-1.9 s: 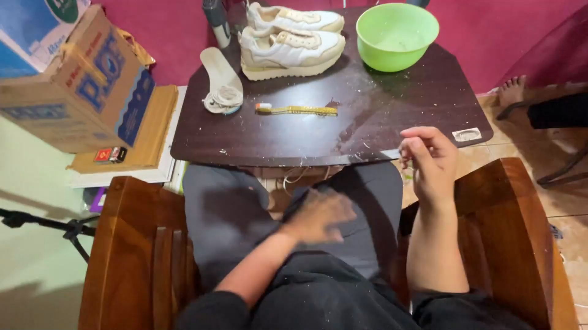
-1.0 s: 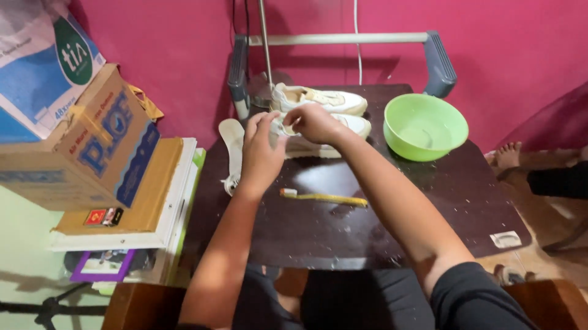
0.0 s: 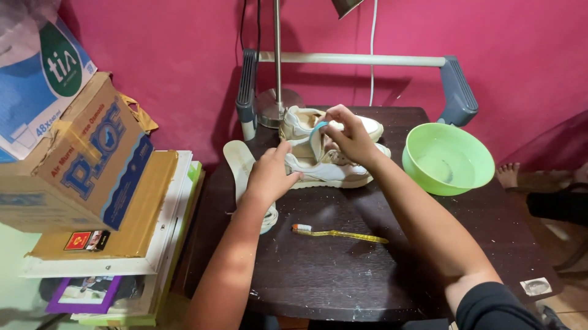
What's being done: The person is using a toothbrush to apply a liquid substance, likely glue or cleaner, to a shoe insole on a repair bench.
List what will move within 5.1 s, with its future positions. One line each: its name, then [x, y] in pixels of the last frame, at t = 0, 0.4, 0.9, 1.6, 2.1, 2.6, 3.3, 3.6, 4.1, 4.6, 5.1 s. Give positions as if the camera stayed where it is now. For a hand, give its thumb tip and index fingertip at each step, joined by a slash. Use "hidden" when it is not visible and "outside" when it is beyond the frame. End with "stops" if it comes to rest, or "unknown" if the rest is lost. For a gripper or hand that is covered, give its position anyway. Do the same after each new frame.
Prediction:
cream shoe insole: [317, 142] [276, 109] [352, 251] [326, 277] [348, 276] [378, 274] [389, 263] [398, 263] [398, 257] [395, 267] [389, 263]
yellow toothbrush: [340, 234] [340, 234] [340, 234] [340, 234] [331, 232] [405, 186] [501, 144] [505, 159] [458, 251] [447, 278] [439, 276]
left hand: [300, 176]/[290, 155] [307, 182]/[297, 146] [334, 252]/[344, 251] [344, 312]/[342, 280] [331, 314]/[326, 281] [347, 308]/[341, 276] [363, 315]/[361, 278] [373, 313]/[365, 272] [375, 314]/[362, 275] [382, 328]/[357, 284] [378, 321]/[348, 282]
right hand: [320, 127]/[323, 121] [354, 62]/[372, 54] [352, 268]/[337, 197] [354, 313]/[341, 264] [362, 244]/[350, 229] [423, 199]/[413, 190] [536, 161]/[527, 147] [539, 178]/[528, 166] [506, 291]/[493, 267] [497, 322]/[482, 299] [502, 329]/[474, 297]

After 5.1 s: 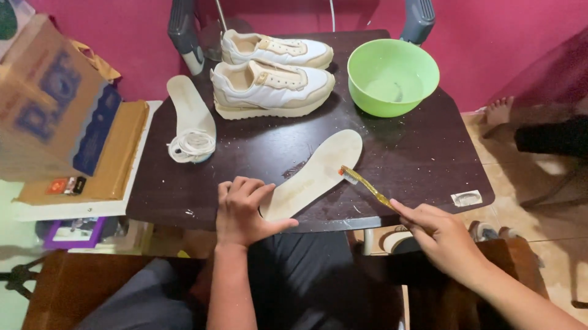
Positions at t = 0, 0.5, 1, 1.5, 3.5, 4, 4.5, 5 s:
cream shoe insole: [314, 175] [318, 172] [318, 188] [316, 195] stops
yellow toothbrush: [371, 189] [365, 189] [341, 214] [354, 210] [356, 201] [355, 198] [354, 213] [350, 204]
left hand: [298, 224]/[272, 192] [303, 212]/[271, 177] [302, 236]/[287, 215] [298, 244]/[293, 224] unknown
right hand: [412, 227]/[391, 201] [410, 217]/[385, 198] [385, 237]/[355, 222] [381, 231]/[361, 216] [390, 215]/[368, 206] [389, 214]/[367, 202] [389, 228]/[362, 214] [383, 222]/[357, 209]

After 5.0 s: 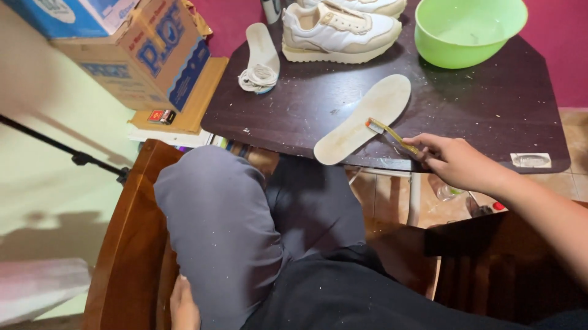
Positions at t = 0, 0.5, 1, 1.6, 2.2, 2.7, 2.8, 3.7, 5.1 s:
cream shoe insole: [365, 119] [365, 119] [365, 119] [365, 119] [365, 119] [369, 125] [366, 124] [362, 128] [348, 140]
yellow toothbrush: [396, 138] [397, 136] [397, 135] [399, 136] [419, 100] [491, 29] [503, 14] [452, 86] [422, 122]
left hand: [180, 279]/[181, 278] [169, 274]/[189, 281] [200, 300]/[199, 287] [198, 288]/[212, 283] [171, 231]/[123, 219] [342, 182]/[339, 150] [340, 180]/[333, 147] [331, 174]/[330, 160] [315, 178]/[300, 158]
right hand: [428, 157]/[403, 144] [433, 156]/[405, 144] [437, 154]/[407, 143] [432, 153]/[407, 141] [452, 121]/[434, 100] [515, 27]/[502, 31] [528, 18]/[513, 23] [487, 108]/[475, 88] [437, 143]/[428, 127]

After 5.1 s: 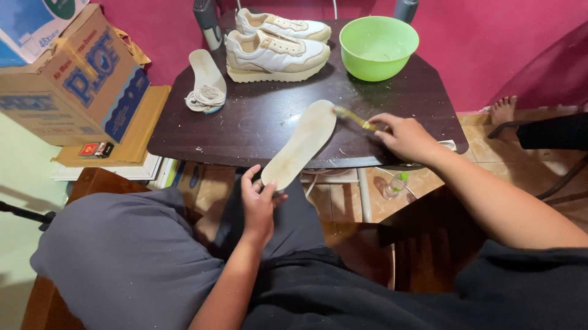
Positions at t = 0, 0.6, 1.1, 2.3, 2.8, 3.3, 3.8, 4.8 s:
cream shoe insole: [300, 145] [302, 142] [302, 142] [305, 142] [305, 142] [306, 142] [306, 144] [314, 148]
yellow toothbrush: [360, 122] [352, 125] [357, 121] [372, 105] [352, 126] [353, 120] [340, 140] [350, 123]
left hand: [274, 183]/[257, 167] [280, 183]/[264, 165] [280, 183]/[264, 165] [279, 185]/[268, 167] [280, 183]/[269, 166] [279, 183]/[267, 164] [287, 188]/[274, 164] [281, 190]/[279, 167]
right hand: [375, 138]/[366, 126] [372, 138]/[366, 133] [369, 137]/[370, 141] [384, 118]/[382, 111] [376, 136]/[365, 127] [381, 135]/[362, 125] [380, 139]/[357, 134] [379, 136]/[356, 126]

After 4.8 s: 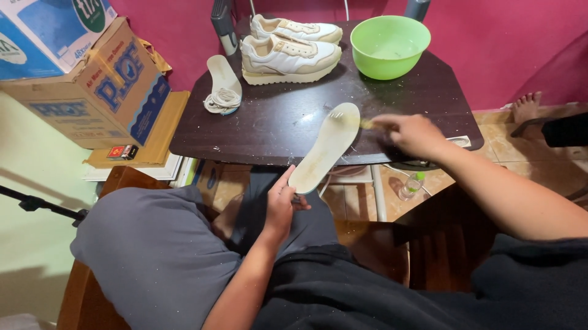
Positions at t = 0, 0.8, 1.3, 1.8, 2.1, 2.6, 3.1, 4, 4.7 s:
cream shoe insole: [327, 148] [326, 141] [333, 134] stops
yellow toothbrush: [363, 123] [350, 121] [361, 131] [349, 147] [356, 138] [369, 129] [365, 128] [347, 144] [365, 119]
left hand: [295, 189]/[293, 166] [273, 174]/[267, 165] [307, 193]/[298, 169] [308, 199]/[300, 165] stops
right hand: [392, 135]/[369, 126] [381, 133]/[364, 125] [392, 137]/[373, 129] [389, 145]/[362, 138] [390, 142]/[367, 136] [395, 139]/[377, 131] [386, 141]/[372, 133] [371, 145]/[366, 143] [390, 135]/[373, 125]

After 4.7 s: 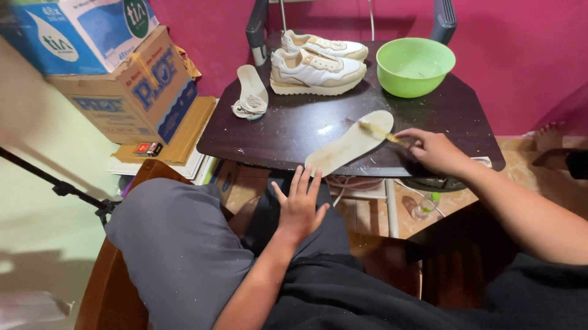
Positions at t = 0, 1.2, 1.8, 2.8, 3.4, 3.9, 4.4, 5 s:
cream shoe insole: [351, 143] [352, 145] [352, 142] [361, 136] [358, 134] [345, 128] stops
yellow toothbrush: [386, 135] [371, 165] [380, 151] [385, 145] [391, 144] [374, 145] [366, 164] [369, 152]
left hand: [325, 208]/[320, 172] [331, 205]/[319, 174] [334, 199]/[323, 171] [326, 190]/[329, 169] [334, 192]/[332, 161] [325, 192]/[331, 164] [323, 201]/[328, 167] [326, 202]/[328, 167]
right hand: [410, 152]/[393, 140] [411, 167]/[389, 160] [422, 159]/[393, 148] [422, 161]/[393, 150] [417, 163]/[398, 150] [400, 157]/[391, 151] [395, 166]/[386, 160] [398, 165]/[396, 166]

